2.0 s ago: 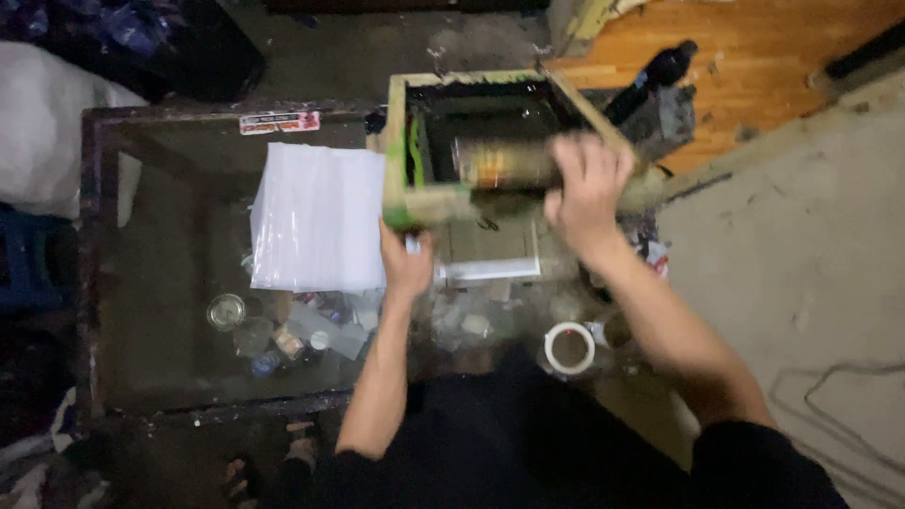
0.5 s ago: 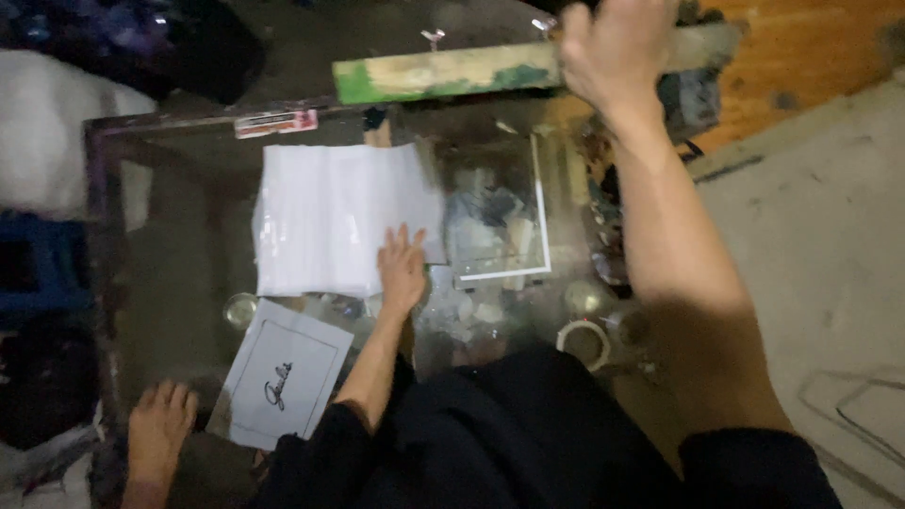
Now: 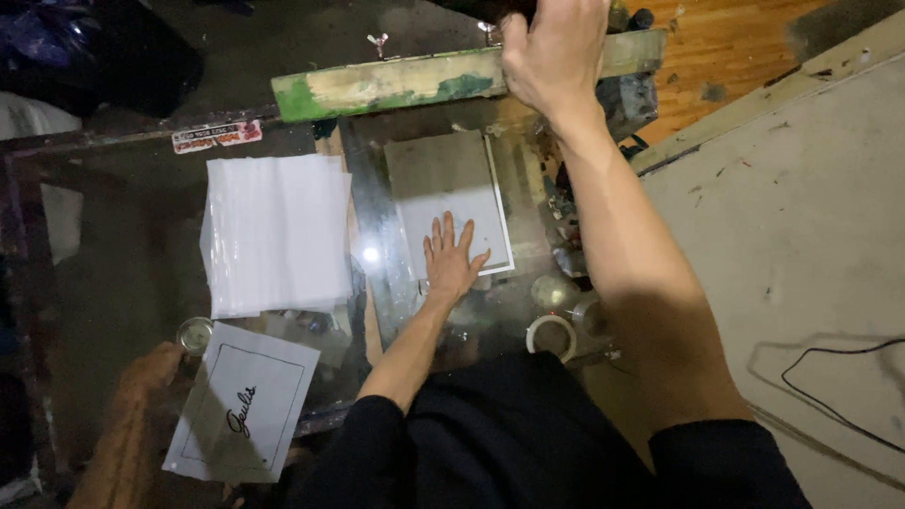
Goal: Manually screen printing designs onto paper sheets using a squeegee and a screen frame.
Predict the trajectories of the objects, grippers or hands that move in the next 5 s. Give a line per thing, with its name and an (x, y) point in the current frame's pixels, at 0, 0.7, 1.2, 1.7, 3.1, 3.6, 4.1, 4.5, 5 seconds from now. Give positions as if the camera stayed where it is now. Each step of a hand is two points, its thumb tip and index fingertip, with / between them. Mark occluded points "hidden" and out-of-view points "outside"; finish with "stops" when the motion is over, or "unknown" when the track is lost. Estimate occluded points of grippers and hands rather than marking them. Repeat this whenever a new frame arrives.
wooden screen printing frame: hidden (468, 145) (443, 192) (439, 185) (468, 87) (458, 51) (452, 29) (475, 61) (461, 82)
wooden squeegee: hidden (488, 151) (445, 126) (471, 242) outside outside outside outside outside
white sheet: (450, 205) (464, 251) hidden hidden (442, 207) (158, 347) (110, 390) stops
white sheet: hidden hidden hidden hidden hidden hidden hidden (312, 218) (439, 209)
left hand: (487, 252)/(470, 221) (428, 270)/(408, 254) (412, 311)/(395, 314) (409, 310)/(388, 319) (396, 243)/(399, 254) (153, 404)/(165, 410) (182, 345)/(173, 342) (355, 253)/(349, 228) (481, 242)/(459, 209)

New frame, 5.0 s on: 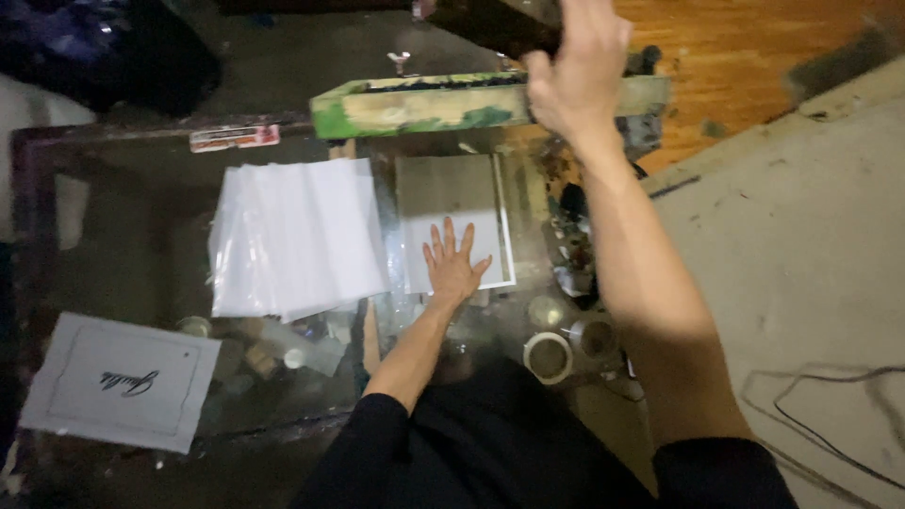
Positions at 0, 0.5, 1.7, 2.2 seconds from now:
wooden screen printing frame: (488, 106) hidden (441, 200) (438, 191)
wooden squeegee: (509, 21) hidden (460, 165) (453, 182)
left hand: (489, 258)/(469, 225) (496, 253)/(471, 219) (416, 319)/(384, 329) (409, 318)/(378, 314)

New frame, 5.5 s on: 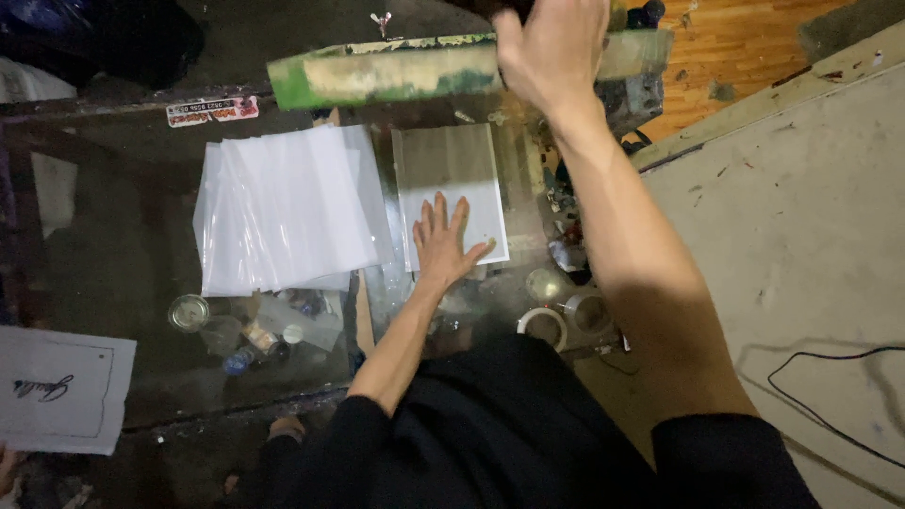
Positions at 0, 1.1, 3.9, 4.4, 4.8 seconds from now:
wooden screen printing frame: (467, 68) (434, 175) (494, 52) (477, 57) (461, 62)
wooden squeegee: hidden (471, 238) outside (503, 57) (482, 115)
white sheet: (450, 195) hidden (91, 390) stops
white sheet: hidden hidden (325, 195) (446, 187) (444, 186)
left hand: (487, 242)/(462, 203) (404, 296)/(378, 308) (360, 228)/(359, 203) (479, 236)/(463, 204) (480, 229)/(463, 196)
right hand: (512, 32)/(530, 3) (472, 260)/(465, 232) outside unknown

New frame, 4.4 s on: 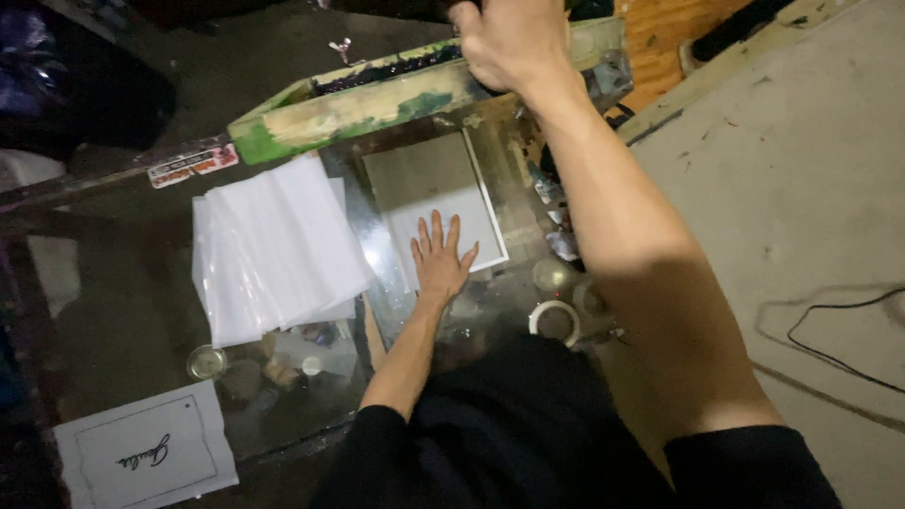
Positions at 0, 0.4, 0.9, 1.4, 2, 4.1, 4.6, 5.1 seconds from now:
wooden screen printing frame: (440, 82) (425, 91) (423, 183) (413, 195) (422, 181) (440, 74) hidden hidden
wooden squeegee: (466, 74) (457, 131) (447, 186) (459, 238) (423, 146) outside hidden hidden
white sheet: (434, 208) (428, 211) hidden hidden hidden (107, 480) stops
white sheet: hidden hidden hidden hidden hidden (297, 232) (430, 209) (431, 209)
left hand: (476, 246)/(455, 217) (476, 239)/(453, 209) (416, 314)/(394, 314) (411, 318)/(377, 311) (412, 314)/(387, 325) (325, 249)/(314, 229) (470, 251)/(446, 218) (454, 247)/(430, 214)

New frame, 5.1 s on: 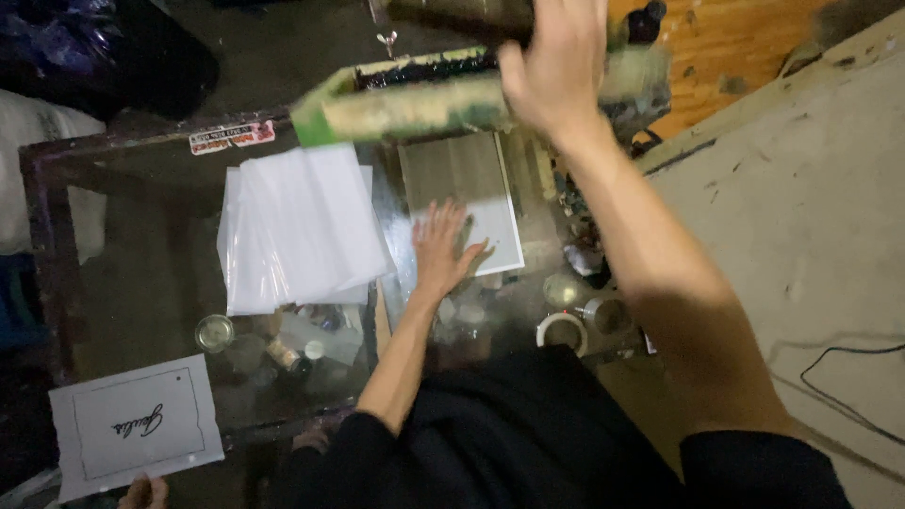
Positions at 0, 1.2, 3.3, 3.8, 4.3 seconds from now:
wooden screen printing frame: hidden (449, 186) hidden (497, 21) (491, 44)
wooden squeegee: hidden (481, 247) hidden outside outside
white sheet: (460, 205) hidden (143, 396) stops
white sheet: hidden hidden hidden (318, 203) (453, 197)
left hand: (478, 246)/(458, 210) (418, 310)/(396, 317) (166, 435)/(185, 444) (359, 231)/(344, 206) (489, 242)/(470, 211)

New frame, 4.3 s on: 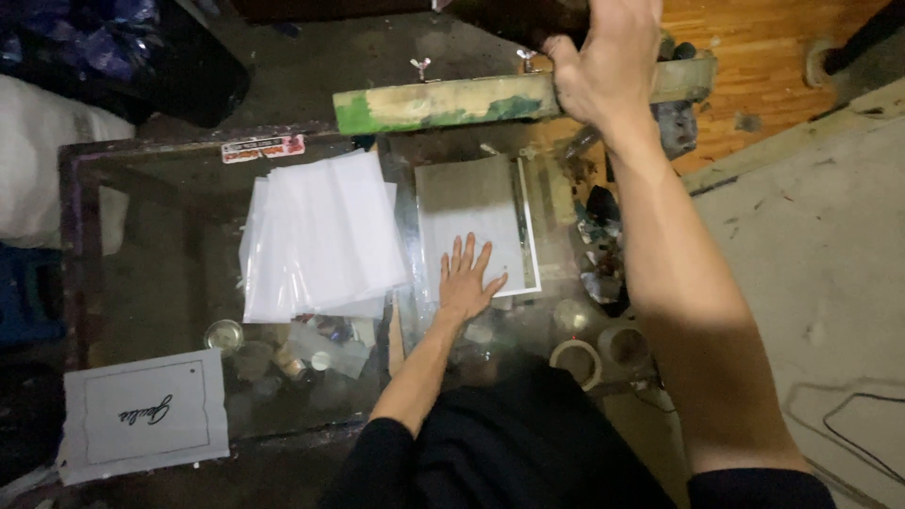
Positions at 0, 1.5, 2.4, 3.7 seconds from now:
wooden screen printing frame: (523, 96) (462, 208) (451, 198) (474, 63)
wooden squeegee: (537, 17) (468, 141) (475, 175) outside
white sheet: (471, 228) hidden hidden (404, 227)
left hand: (503, 275)/(487, 242) (444, 326)/(420, 319) (422, 325)/(396, 329) (365, 257)/(369, 268)
right hand: (552, 41)/outside (471, 170)/(463, 138) (482, 201)/(470, 168) outside

